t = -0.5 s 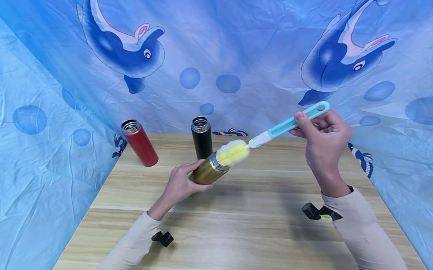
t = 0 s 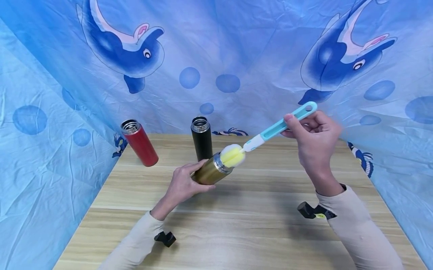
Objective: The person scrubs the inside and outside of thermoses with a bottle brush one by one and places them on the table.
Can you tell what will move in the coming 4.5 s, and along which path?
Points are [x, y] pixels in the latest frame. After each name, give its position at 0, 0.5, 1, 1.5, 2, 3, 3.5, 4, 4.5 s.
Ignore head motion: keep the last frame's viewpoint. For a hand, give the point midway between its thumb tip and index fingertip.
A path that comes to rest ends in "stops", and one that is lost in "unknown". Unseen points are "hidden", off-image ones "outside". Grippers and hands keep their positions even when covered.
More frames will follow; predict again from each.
sponge bottle brush with turquoise handle: [258, 140] [249, 143] [242, 146] [232, 154] [231, 157] [229, 157] [226, 158] [228, 158] [231, 154]
right hand: [288, 117] [276, 120] [266, 123] [254, 132] [247, 140] [244, 140] [238, 143] [243, 141] [252, 134]

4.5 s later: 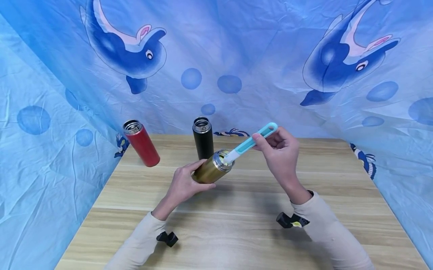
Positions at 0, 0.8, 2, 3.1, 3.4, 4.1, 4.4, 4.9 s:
sponge bottle brush with turquoise handle: [233, 154] [232, 157] [227, 160] [238, 152] [238, 151] [245, 145] [247, 144] [252, 141]
right hand: [254, 135] [253, 138] [243, 146] [260, 129] [261, 126] [272, 121] [275, 120] [283, 117]

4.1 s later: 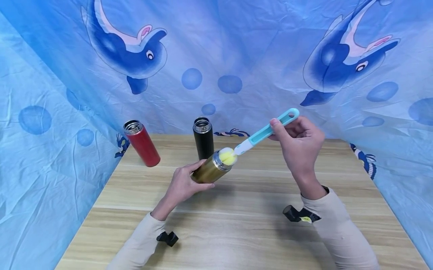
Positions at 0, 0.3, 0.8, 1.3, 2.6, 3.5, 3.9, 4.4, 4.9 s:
sponge bottle brush with turquoise handle: [246, 145] [248, 144] [253, 141] [258, 139] [267, 137] [282, 134] [276, 139] [267, 138] [263, 132]
right hand: [273, 121] [275, 120] [284, 117] [292, 116] [305, 117] [325, 118] [316, 120] [306, 119] [301, 113]

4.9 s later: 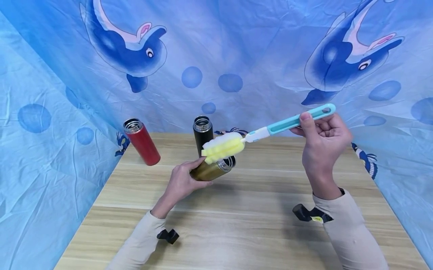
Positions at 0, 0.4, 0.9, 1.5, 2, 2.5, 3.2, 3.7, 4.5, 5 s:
sponge bottle brush with turquoise handle: [264, 132] [264, 131] [271, 131] [277, 133] [279, 138] [282, 142] [285, 147] [282, 148] [275, 146] [270, 140]
right hand: [303, 113] [303, 114] [309, 116] [315, 122] [318, 125] [322, 127] [325, 127] [322, 128] [317, 129] [314, 128]

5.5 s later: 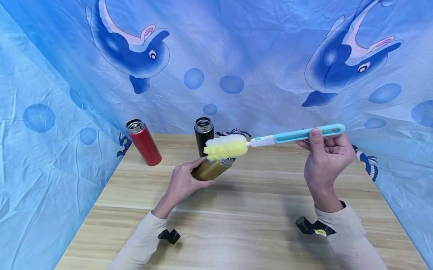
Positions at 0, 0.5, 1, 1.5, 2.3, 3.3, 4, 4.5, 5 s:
gold thermos: [210, 168] [210, 176] [208, 178] [210, 179] [217, 177] [225, 180] [226, 177] [227, 176] [227, 173]
sponge bottle brush with turquoise handle: [269, 140] [274, 141] [280, 142] [284, 141] [286, 139] [276, 143] [276, 151] [277, 159] [278, 167]
left hand: [206, 171] [207, 173] [207, 173] [209, 174] [212, 170] [220, 172] [219, 168] stops
right hand: [312, 129] [318, 130] [323, 131] [327, 131] [328, 132] [312, 137] [310, 146] [311, 152] [313, 159]

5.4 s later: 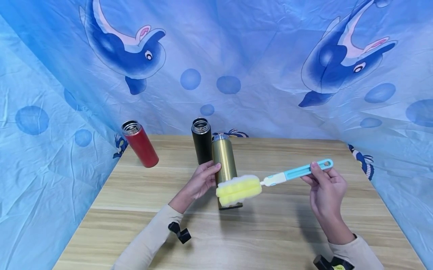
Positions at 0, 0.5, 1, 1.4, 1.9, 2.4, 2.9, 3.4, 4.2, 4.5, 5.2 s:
gold thermos: [226, 172] [227, 172] [226, 173] [226, 175] [227, 179] stops
sponge bottle brush with turquoise handle: [277, 178] [279, 183] [277, 176] [278, 174] [281, 173] [282, 170] [283, 168] [283, 163] [280, 148] [280, 144] [278, 155]
left hand: [219, 165] [220, 164] [219, 165] [219, 167] [223, 175] [224, 176] [222, 179] [223, 181] [222, 181] stops
right hand: [312, 164] [312, 168] [311, 164] [312, 163] [314, 162] [316, 161] [317, 159] [319, 156] [316, 142] [315, 139] [312, 149]

